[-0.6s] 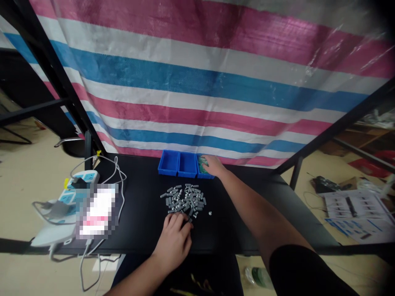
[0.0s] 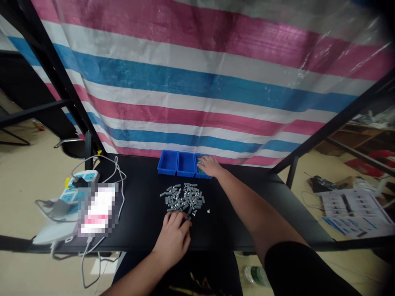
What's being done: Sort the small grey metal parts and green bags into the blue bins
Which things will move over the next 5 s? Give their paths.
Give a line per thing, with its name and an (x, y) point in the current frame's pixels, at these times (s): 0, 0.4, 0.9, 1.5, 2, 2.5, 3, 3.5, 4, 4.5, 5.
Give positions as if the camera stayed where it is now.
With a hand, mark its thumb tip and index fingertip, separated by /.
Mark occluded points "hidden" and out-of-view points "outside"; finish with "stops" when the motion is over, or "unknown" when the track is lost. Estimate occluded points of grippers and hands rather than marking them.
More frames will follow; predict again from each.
left hand: (187, 231)/(193, 227) (187, 230)/(192, 226) (181, 225)/(188, 219) (182, 226)/(173, 193) (185, 219)/(180, 182) (176, 210)/(173, 186) (174, 214)/(174, 207) (177, 213)/(179, 209) (178, 214)/(180, 213) (177, 214)/(179, 216) (172, 185)/(171, 186)
right hand: (198, 164)/(197, 159) (202, 162)/(201, 155) (211, 216)/(209, 215) (191, 225)/(199, 194) (182, 212)/(184, 183) (199, 193)/(196, 189) (199, 202)/(199, 199) (183, 216)/(180, 216) (188, 196)/(189, 197) (186, 174)/(186, 176) (201, 202)/(202, 197)

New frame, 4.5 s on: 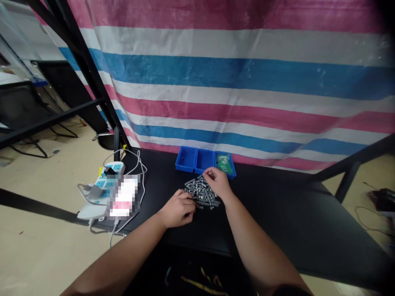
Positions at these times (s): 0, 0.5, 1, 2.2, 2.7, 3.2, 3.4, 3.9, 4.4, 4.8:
left hand: (193, 212)/(195, 215) (189, 183)/(188, 183) (187, 175)/(186, 176) (185, 201)/(187, 197) stops
right hand: (203, 173)/(204, 175) (219, 204)/(221, 198) (215, 203)/(214, 202) (212, 198)/(207, 198) (210, 192)/(210, 194) (207, 184)/(205, 183) (213, 195)/(211, 196) (215, 194)/(212, 194) (213, 194)/(211, 193) (199, 175)/(199, 167)

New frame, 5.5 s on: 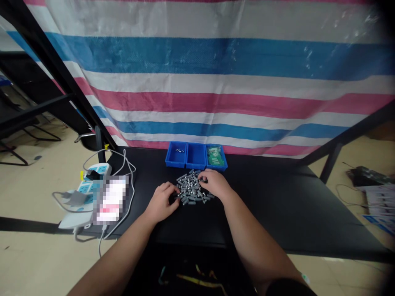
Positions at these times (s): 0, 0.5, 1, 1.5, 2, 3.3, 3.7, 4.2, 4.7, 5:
right hand: (201, 182)/(199, 180) (191, 178)/(191, 172) (200, 184)/(195, 184) (197, 185)/(196, 186) (191, 175)/(189, 171) (186, 177)/(188, 178) (190, 177)/(188, 175) (192, 185)/(190, 187) (188, 172)/(187, 165) (194, 182)/(191, 181)

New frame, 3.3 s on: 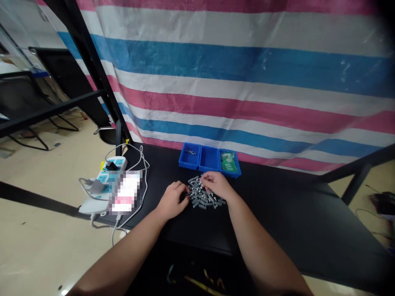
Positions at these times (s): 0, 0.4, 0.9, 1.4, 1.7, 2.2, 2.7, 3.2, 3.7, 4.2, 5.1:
right hand: (199, 179)/(200, 180) (203, 179)/(200, 178) (203, 188)/(202, 189) (202, 174)/(201, 167) (206, 186)/(202, 184) (202, 186)/(202, 185) (199, 185)/(200, 181) (205, 185)/(202, 182) (202, 180)/(202, 179) (198, 175)/(198, 161) (203, 187)/(202, 186)

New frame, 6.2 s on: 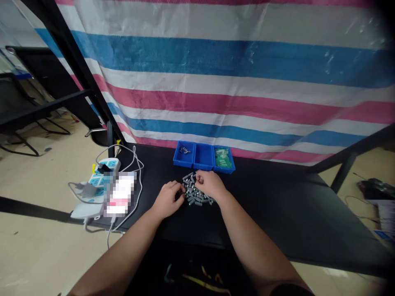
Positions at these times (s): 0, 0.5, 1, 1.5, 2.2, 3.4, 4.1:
right hand: (198, 183)/(197, 183) (195, 175)/(193, 171) (197, 180)/(194, 180) (195, 172)/(193, 168) (188, 180)/(186, 179) (194, 170)/(194, 161) (193, 174)/(189, 174)

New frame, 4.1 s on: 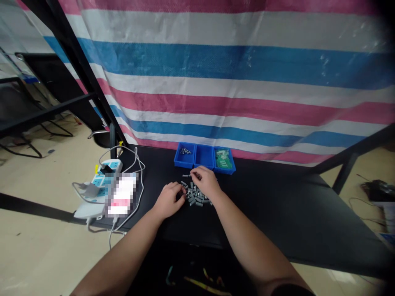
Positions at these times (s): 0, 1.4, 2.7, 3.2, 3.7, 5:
right hand: (193, 174)/(190, 175) (197, 188)/(194, 189) (197, 185)/(196, 187) (199, 176)/(196, 173) (197, 187)/(193, 187) (193, 178)/(191, 177)

